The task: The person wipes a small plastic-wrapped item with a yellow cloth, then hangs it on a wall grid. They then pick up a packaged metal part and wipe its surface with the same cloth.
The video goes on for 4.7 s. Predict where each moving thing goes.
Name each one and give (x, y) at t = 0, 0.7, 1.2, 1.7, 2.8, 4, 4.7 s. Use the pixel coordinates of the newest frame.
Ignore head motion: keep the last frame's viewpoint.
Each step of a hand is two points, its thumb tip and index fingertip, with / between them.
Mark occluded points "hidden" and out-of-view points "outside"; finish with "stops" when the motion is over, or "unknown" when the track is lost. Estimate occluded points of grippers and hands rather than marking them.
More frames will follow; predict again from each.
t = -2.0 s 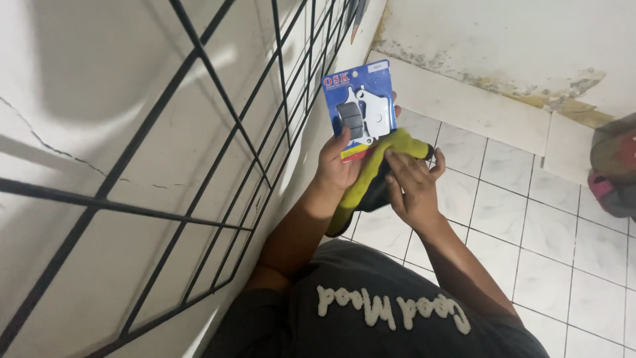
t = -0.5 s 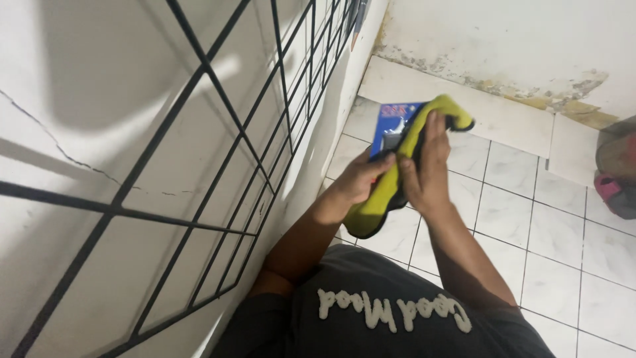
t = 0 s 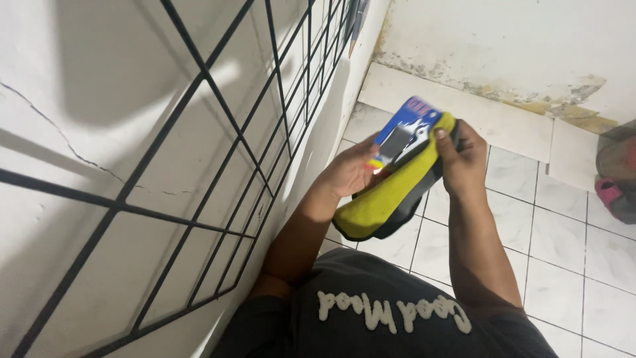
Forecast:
blue brake pad package: (405, 134) (401, 127) (404, 133) (406, 137) (392, 126) (395, 128) (389, 132)
yellow and gray cloth: (399, 189) (398, 175) (402, 174) (405, 179) (389, 180) stops
left hand: (383, 145)/(403, 130) (394, 152)/(380, 133) (395, 156)/(381, 140) (394, 157)/(385, 134) (382, 147)/(343, 110) (385, 149)/(351, 107) (390, 156)/(347, 112)
right hand: (437, 129)/(434, 126) (433, 127)/(431, 134) (439, 134)/(434, 136) (436, 136)/(444, 133) (409, 144)/(416, 138) (398, 152)/(426, 132) (389, 162)/(411, 145)

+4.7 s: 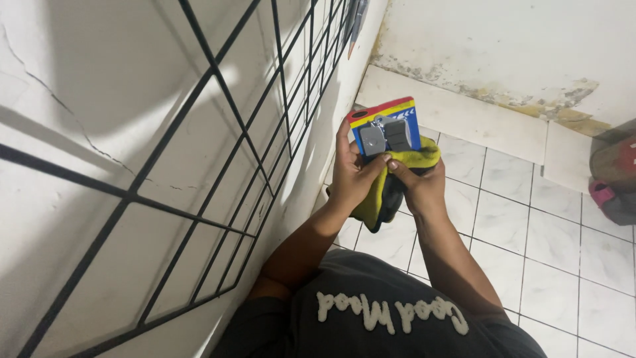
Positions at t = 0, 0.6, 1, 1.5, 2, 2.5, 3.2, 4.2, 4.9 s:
blue brake pad package: (387, 134) (392, 127) (396, 135) (401, 145) (394, 138) (391, 137) (397, 141) (389, 152) (390, 146)
yellow and gray cloth: (390, 184) (392, 180) (399, 180) (412, 174) (423, 163) (411, 148) (405, 169) (398, 185) (396, 183)
left hand: (388, 158)/(344, 116) (379, 152)/(350, 114) (375, 153)/(359, 114) (380, 157)/(373, 115) (373, 152)/(359, 112) (380, 155)/(366, 116) (382, 157)/(375, 119) (383, 162)/(392, 130) (371, 155)/(370, 140)
right hand: (387, 164)/(408, 147) (397, 152)/(412, 133) (408, 151)/(426, 131) (422, 138)/(439, 126) (448, 134)/(452, 122) (395, 155)/(440, 108) (418, 140)/(455, 101) (415, 149)/(421, 135) (428, 152)/(437, 131)

